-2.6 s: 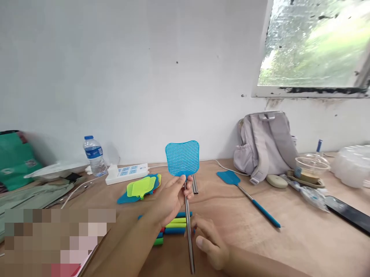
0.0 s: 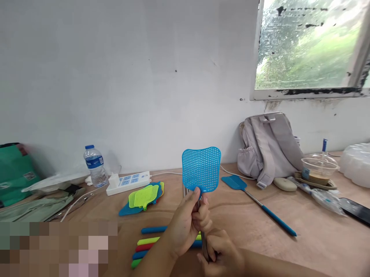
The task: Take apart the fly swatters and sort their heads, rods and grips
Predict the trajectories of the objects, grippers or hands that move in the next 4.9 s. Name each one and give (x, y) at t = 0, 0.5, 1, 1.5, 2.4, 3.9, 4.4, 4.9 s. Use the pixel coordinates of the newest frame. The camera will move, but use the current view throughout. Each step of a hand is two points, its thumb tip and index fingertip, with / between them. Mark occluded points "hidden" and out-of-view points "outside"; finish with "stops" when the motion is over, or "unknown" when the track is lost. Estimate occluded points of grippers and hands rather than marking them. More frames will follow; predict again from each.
blue mesh swatter head: (201, 169) (181, 165) (164, 154) (187, 157) (210, 165) (134, 190) (134, 192) (134, 195)
steel swatter rod: (203, 239) (197, 231) (184, 239) (187, 239) (200, 243) (206, 191) stops
lime mesh swatter head: (143, 197) (143, 197) (143, 197) (143, 197) (143, 197) (143, 197) (143, 197) (153, 195)
left hand: (201, 188)/(206, 205) (183, 175)/(189, 188) (161, 169)/(165, 180) (177, 171)/(177, 190) (196, 181)/(195, 203) (142, 192)/(132, 203) unknown
right hand: (201, 255)/(219, 261) (202, 250)/(214, 256) (196, 266)/(209, 268) (197, 272)/(209, 266) (201, 276)/(212, 267) (215, 204)/(209, 189) (214, 206)/(209, 202) (213, 208)/(209, 206)

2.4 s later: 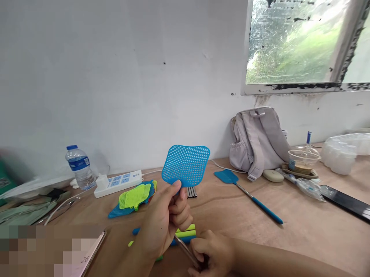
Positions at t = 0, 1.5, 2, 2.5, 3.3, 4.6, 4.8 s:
blue mesh swatter head: (186, 165) (121, 191) (122, 194) (122, 196) (132, 192) (117, 200) (117, 200)
steel swatter rod: (183, 248) (197, 188) (196, 188) (196, 186) (193, 186) stops
blue swatter grip: (267, 210) (267, 210) (267, 210) (267, 210) (267, 210) (267, 210) (259, 209)
lime mesh swatter head: (134, 197) (134, 197) (134, 197) (143, 195) (149, 196) (141, 199) (141, 199)
left hand: (184, 179)/(183, 202) (132, 192)/(121, 205) unknown
right hand: (193, 273)/(204, 262) (207, 199)/(201, 184) (206, 201)/(202, 197) (205, 203)/(202, 202) (205, 203)/(197, 194) (214, 205)/(203, 190) (246, 202)/(239, 192)

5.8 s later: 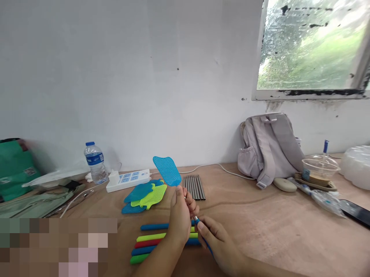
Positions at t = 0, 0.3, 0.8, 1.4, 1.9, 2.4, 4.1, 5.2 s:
blue mesh swatter head: (167, 171) (147, 157) (25, 126) (161, 153) (190, 164) (192, 168) (171, 157) (153, 166)
steel swatter rod: (190, 209) (186, 211) (90, 190) (163, 214) (183, 241) (204, 227) (184, 232) (213, 190)
blue swatter grip: (206, 241) (211, 254) (189, 250) (185, 248) (186, 252) stops
left hand: (178, 180)/(184, 196) (160, 167)/(165, 180) (53, 145)/(60, 149) (165, 171)/(170, 172) (193, 177)/(192, 190) (200, 183)/(207, 189) (167, 170)/(169, 177) (156, 173)/(153, 184)
right hand: (198, 220)/(197, 236) (205, 227)/(198, 253) (199, 251)/(198, 248) (200, 251)/(195, 251) (206, 252)/(206, 251) (208, 262)/(219, 262) (203, 266)/(206, 262) (214, 200)/(210, 193)

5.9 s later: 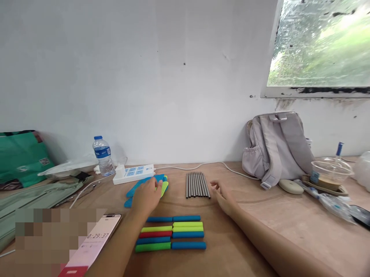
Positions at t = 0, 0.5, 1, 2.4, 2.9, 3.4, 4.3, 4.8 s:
left hand: (161, 184)/(159, 191) (183, 248)/(175, 213) (183, 250)/(173, 218) (173, 227)/(175, 216) (175, 229)/(178, 213) (174, 227)/(177, 217) (174, 228)/(177, 215) (161, 217)/(163, 223)
right hand: (214, 188)/(211, 186) (227, 258)/(215, 234) (190, 247)/(185, 219) (190, 242)/(183, 224) (188, 236)/(185, 220) (192, 230)/(188, 220) (214, 197)/(211, 194) (213, 195)/(208, 195)

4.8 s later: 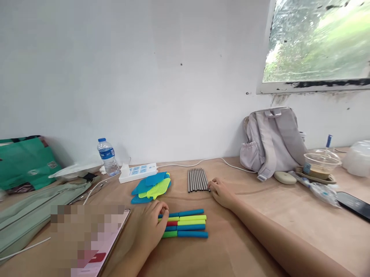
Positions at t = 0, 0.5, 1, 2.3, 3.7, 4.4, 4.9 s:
blue mesh swatter head: (151, 182) (151, 182) (151, 182) (151, 182) (151, 182) (156, 179) (158, 170)
steel swatter rod: (208, 180) (221, 192) (229, 203) (233, 228) (245, 245) (250, 209) (235, 214)
blue swatter grip: (193, 235) (193, 235) (193, 235) (204, 237) hidden (253, 240) (257, 223)
left hand: (166, 210)/(168, 215) (184, 232)/(189, 224) (143, 237)/(144, 220) (201, 238)/(203, 240) unknown
right hand: (213, 189)/(208, 189) (222, 204)/(219, 207) (229, 216)/(224, 220) (218, 235)/(211, 233) (214, 259)/(210, 253) (256, 244)/(245, 250) (245, 218)/(241, 213)

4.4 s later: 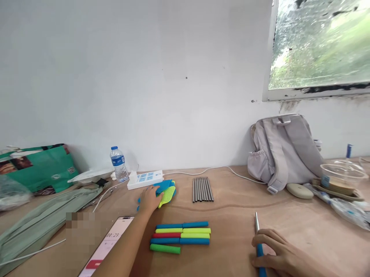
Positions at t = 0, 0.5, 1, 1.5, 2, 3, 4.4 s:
blue mesh swatter head: (162, 186) (164, 178) (175, 216) outside outside hidden (251, 192)
steel swatter rod: (257, 225) (243, 229) (234, 237) (218, 257) (219, 275) outside (279, 210)
blue swatter grip: (261, 260) (268, 241) (273, 247) (254, 243) (248, 239) (247, 242) (307, 233)
left hand: (161, 193)/(160, 188) (152, 176)/(156, 177) unknown
right hand: (266, 265)/(253, 271) (254, 234)/(250, 228) (240, 242)/(233, 240) (226, 260)/(215, 255) (225, 276)/(219, 275) outside (219, 198)/(212, 201)

